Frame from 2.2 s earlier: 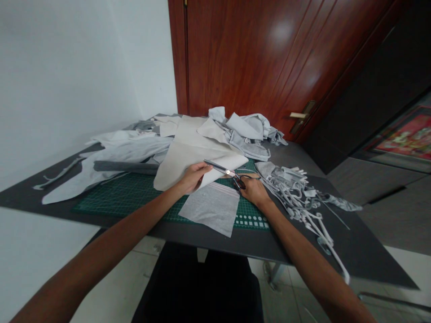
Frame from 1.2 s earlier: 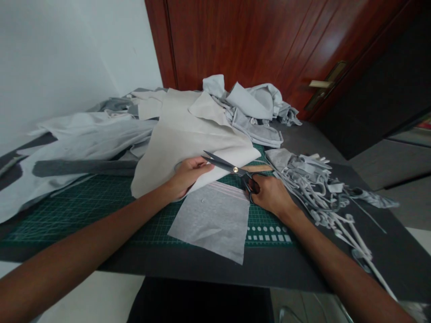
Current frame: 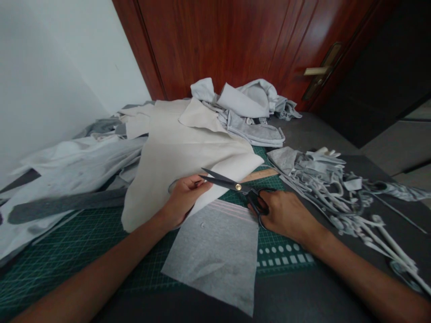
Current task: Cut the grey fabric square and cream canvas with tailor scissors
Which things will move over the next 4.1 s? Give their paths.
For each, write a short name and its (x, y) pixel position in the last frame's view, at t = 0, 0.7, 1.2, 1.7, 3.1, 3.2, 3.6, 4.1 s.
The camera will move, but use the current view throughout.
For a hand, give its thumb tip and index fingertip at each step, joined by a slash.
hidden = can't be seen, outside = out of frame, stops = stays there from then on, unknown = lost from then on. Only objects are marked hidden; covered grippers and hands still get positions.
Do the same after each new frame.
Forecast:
black tailor scissors: (238, 188) (234, 183) (234, 182) (231, 181) (235, 174) (239, 172) (251, 166) (260, 164)
large cream canvas: (182, 161) (174, 160) (168, 165) (171, 163) (179, 160) (178, 160) (174, 162) (176, 170)
left hand: (215, 185)/(214, 182) (215, 184)/(213, 183) (214, 188)/(213, 182) (209, 179)/(211, 181) (215, 184)/(216, 177) (215, 183)/(215, 176) (217, 186)/(217, 180) (225, 204)/(228, 195)
right hand: (259, 207)/(264, 208) (250, 203)/(257, 207) (249, 203)/(253, 204) (249, 198)/(252, 198) (248, 195)/(249, 183) unknown

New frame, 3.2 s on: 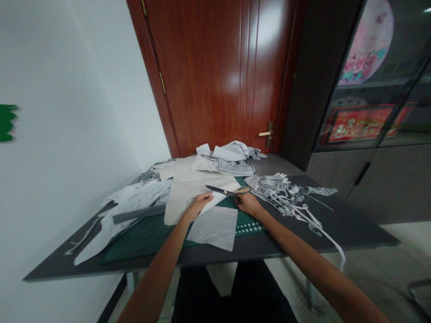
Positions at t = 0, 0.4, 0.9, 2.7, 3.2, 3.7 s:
black tailor scissors: (227, 191) (234, 187) (240, 185) (236, 187) (239, 185) (242, 185)
grey fabric square with pink stripes: (215, 227) (215, 227) (215, 227) (200, 232) (205, 217) (209, 207)
large cream canvas: (194, 186) (191, 188) (193, 190) (208, 189) stops
left hand: (213, 197)/(214, 195) (214, 198)/(215, 196) (219, 206)/(221, 203) (184, 219)/(181, 217) unknown

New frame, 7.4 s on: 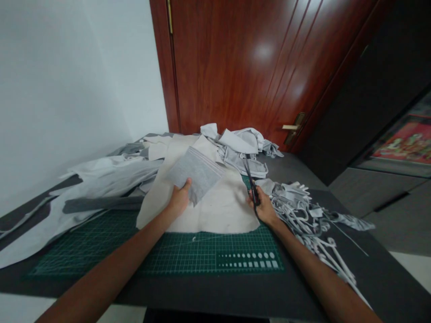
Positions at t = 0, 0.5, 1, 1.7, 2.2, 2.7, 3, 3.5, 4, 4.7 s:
black tailor scissors: (251, 182) (250, 184) (234, 193) (236, 198) (233, 199) stops
grey fabric square with pink stripes: (193, 175) (187, 170) (181, 165) stops
right hand: (246, 200)/(250, 197) (245, 206)/(247, 203) (249, 217)/(239, 217) (247, 222)/(241, 222) (243, 221)/(240, 223) (242, 221)/(240, 223) (242, 221)/(239, 223) (242, 221)/(239, 223) (240, 221)/(239, 224) (238, 220)/(239, 224)

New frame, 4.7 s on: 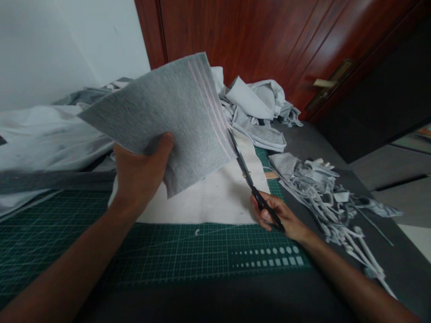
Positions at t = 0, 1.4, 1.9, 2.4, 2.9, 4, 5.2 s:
grey fabric square with pink stripes: (170, 121) (168, 123) (168, 125) (179, 131) (186, 139) stops
left hand: (170, 142)/(139, 130) (165, 138)/(144, 124) (166, 140)/(140, 129) (173, 143)/(157, 127) (179, 148)/(166, 131) (179, 146)/(164, 131) (181, 147)/(170, 135)

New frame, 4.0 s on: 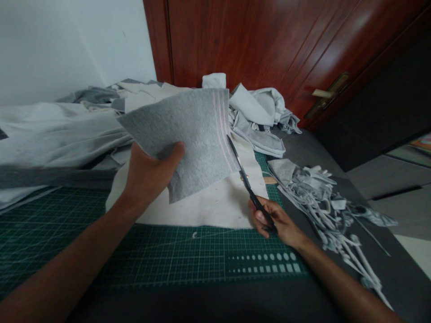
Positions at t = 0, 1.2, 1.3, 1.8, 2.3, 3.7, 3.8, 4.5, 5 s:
grey fabric square with pink stripes: (187, 140) (189, 142) (189, 142) (188, 143) (189, 144) (194, 149) (194, 149) (193, 149) (199, 156)
left hand: (181, 148)/(167, 133) (184, 149)/(173, 137) (183, 149)/(174, 137) (184, 150)/(173, 136) (184, 149)/(171, 136) (188, 151)/(181, 140) (188, 150)/(180, 139) (188, 150)/(179, 138) (194, 156)/(188, 144)

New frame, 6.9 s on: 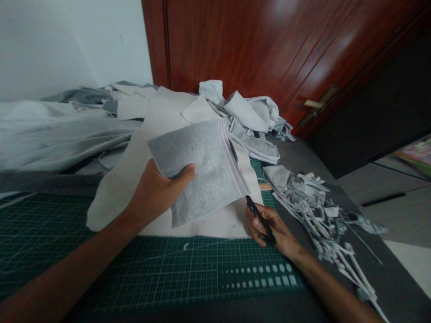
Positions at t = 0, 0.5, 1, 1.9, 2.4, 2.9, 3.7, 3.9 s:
black tailor scissors: (246, 192) (246, 192) (247, 193) (248, 195) (247, 195) (252, 205) stops
grey fabric square with pink stripes: (200, 170) (198, 167) (199, 167) (201, 172) (201, 172) (205, 177) stops
left hand: (195, 166)/(190, 157) (193, 165)/(187, 157) (193, 165)/(188, 157) (197, 169)/(194, 160) (198, 169)/(191, 161) (200, 172)/(194, 163) (201, 173)/(195, 167) (202, 173)/(193, 163)

